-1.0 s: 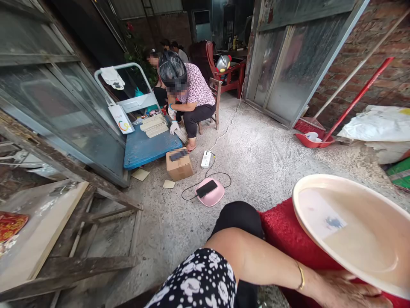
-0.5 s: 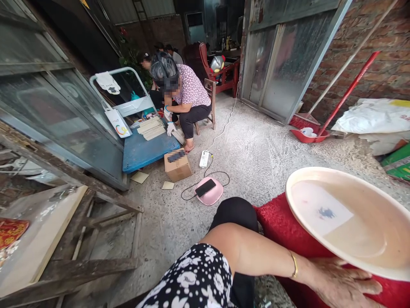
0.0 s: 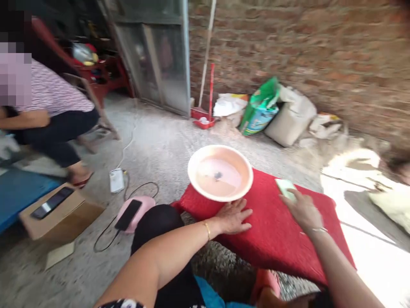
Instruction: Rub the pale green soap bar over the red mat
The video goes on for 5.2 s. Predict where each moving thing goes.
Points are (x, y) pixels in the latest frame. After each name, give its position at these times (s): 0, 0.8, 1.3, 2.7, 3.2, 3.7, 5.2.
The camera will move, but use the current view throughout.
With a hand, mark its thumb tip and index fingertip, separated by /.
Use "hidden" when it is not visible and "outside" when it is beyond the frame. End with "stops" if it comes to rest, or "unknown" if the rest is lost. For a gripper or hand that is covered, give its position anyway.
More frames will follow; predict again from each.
pale green soap bar: (286, 189) (262, 179) hidden (350, 215) (298, 192) (295, 206) (285, 231)
left hand: (251, 226)/(252, 211) (251, 225)/(252, 211) (250, 225)/(252, 210) (244, 218)/(249, 208) stops
right hand: (281, 202)/(280, 195) (257, 184)/(263, 178) unknown

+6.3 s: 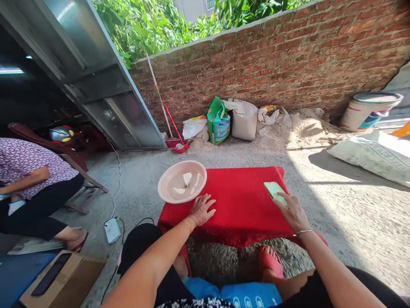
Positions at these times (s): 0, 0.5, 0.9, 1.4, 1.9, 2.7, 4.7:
pale green soap bar: (276, 192) (256, 193) (242, 193) (224, 193) (240, 201) (211, 219) hidden
left hand: (214, 210)/(215, 201) (218, 214)/(218, 203) (217, 214)/(217, 205) (206, 237)/(206, 211) (199, 216)/(203, 213) (196, 211)/(199, 212) unknown

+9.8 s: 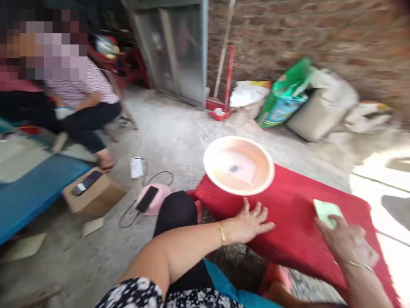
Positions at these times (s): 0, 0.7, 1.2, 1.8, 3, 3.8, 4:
pale green soap bar: hidden (322, 213) (362, 232) (361, 229) (378, 232) (299, 198) (307, 201)
left hand: (258, 228)/(274, 225) (257, 234)/(276, 224) (256, 237)/(275, 224) unknown

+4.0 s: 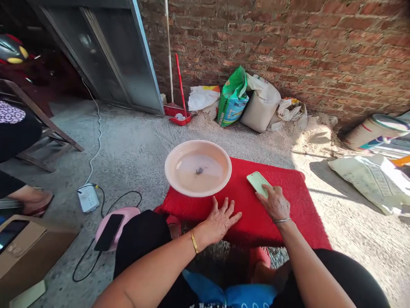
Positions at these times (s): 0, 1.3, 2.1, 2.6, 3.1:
pale green soap bar: (259, 184) (279, 192) (304, 201) (284, 197) (265, 194)
right hand: (258, 193)/(262, 186) (280, 200)/(285, 194) (300, 209)/(308, 203) unknown

